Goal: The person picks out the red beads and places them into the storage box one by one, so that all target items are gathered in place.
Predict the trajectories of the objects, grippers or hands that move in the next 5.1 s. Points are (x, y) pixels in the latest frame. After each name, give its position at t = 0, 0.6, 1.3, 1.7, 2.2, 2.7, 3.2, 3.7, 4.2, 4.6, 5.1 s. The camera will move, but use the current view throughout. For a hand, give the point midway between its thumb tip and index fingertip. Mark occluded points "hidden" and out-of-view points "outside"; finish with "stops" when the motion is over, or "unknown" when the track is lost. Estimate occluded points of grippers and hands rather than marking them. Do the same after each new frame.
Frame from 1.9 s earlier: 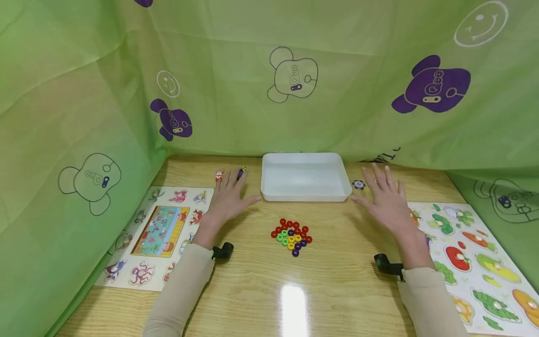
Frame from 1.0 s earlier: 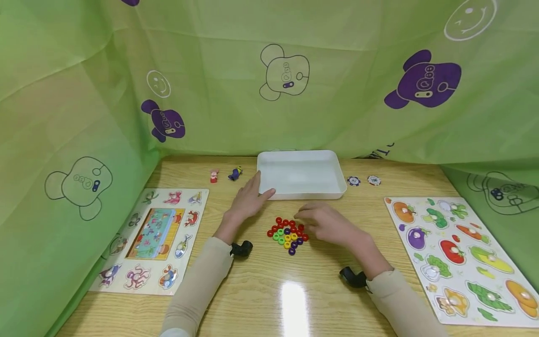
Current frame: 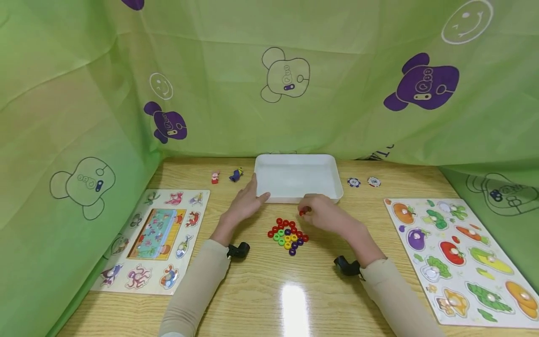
red bead: (302, 212) (317, 175) stops
red bead: (306, 238) (306, 238) (306, 238) (306, 238) (306, 238) (305, 236) (311, 216) (316, 184) stops
right hand: (305, 215) (320, 178) (318, 174) (308, 196) (306, 236) (306, 242) (313, 222) (317, 188) (318, 182) (317, 180) (307, 199)

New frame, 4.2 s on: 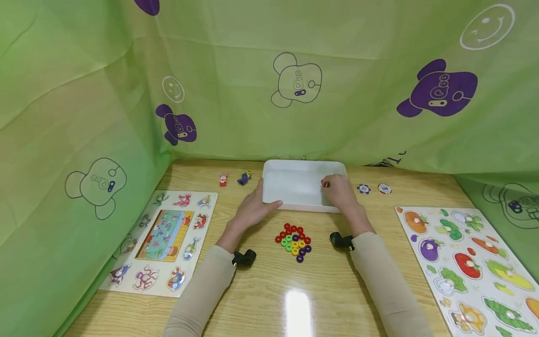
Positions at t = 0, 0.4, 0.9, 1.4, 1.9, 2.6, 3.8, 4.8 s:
red bead: (307, 241) (307, 241) (307, 241) (307, 241) (306, 237) (313, 192) (315, 180) (315, 182)
right hand: (327, 187) (326, 185) (316, 205) (309, 237) (309, 244) (315, 195) (315, 180) (305, 230)

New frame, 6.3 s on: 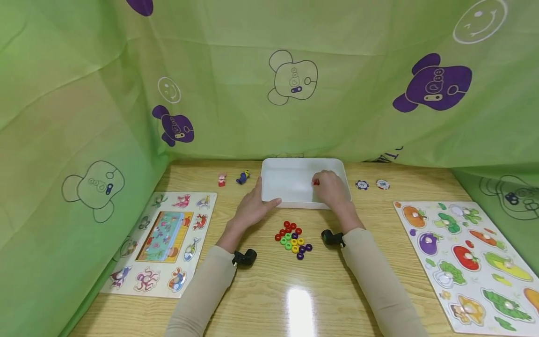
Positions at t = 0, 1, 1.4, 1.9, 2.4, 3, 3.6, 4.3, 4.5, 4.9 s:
red bead: (299, 231) (299, 231) (298, 231) (306, 219) (308, 183) (305, 175) stops
right hand: (320, 184) (305, 220) (302, 236) (308, 223) (310, 185) (310, 178) (307, 186) (295, 229) (296, 231) (297, 224)

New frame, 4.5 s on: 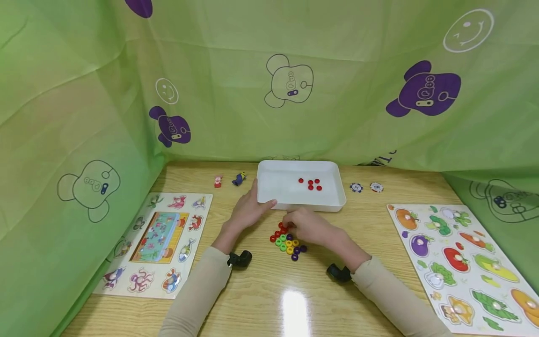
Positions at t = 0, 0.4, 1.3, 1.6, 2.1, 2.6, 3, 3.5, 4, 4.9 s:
red bead: (288, 227) (290, 221) (303, 182) stops
red bead: (281, 225) (281, 225) (281, 225) (281, 225) (281, 225) (281, 223) (282, 223) (295, 199) (315, 188) hidden
right hand: (291, 232) (292, 225) (308, 185) (306, 184) (290, 203) (283, 226) (283, 228) (297, 203) (318, 192) (307, 198)

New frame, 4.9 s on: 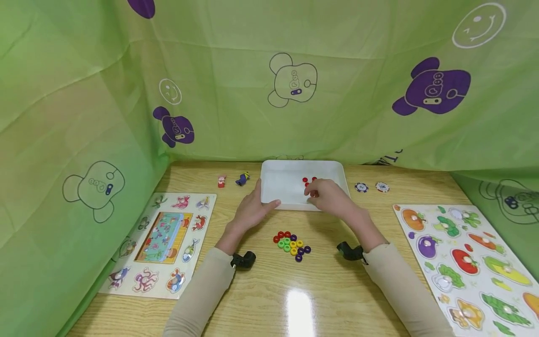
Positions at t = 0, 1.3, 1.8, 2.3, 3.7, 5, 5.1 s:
red bead: (287, 234) (286, 233) (296, 204) (298, 183) stops
red bead: (280, 234) (280, 234) (280, 234) (280, 234) (280, 234) (291, 203) (296, 194)
right hand: (311, 198) (286, 236) (296, 208) (301, 184) (283, 231) (294, 206) (299, 196)

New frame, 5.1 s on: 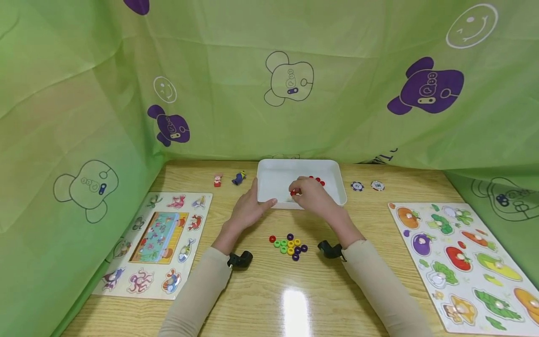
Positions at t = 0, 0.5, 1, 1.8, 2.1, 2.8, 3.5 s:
red bead: (293, 193) (303, 187) stops
red bead: (272, 239) (272, 239) (272, 239) (271, 237) (271, 236) (301, 188) (310, 186)
right hand: (296, 195) (308, 188) (304, 188) (273, 242) (273, 243) (303, 191) (312, 188)

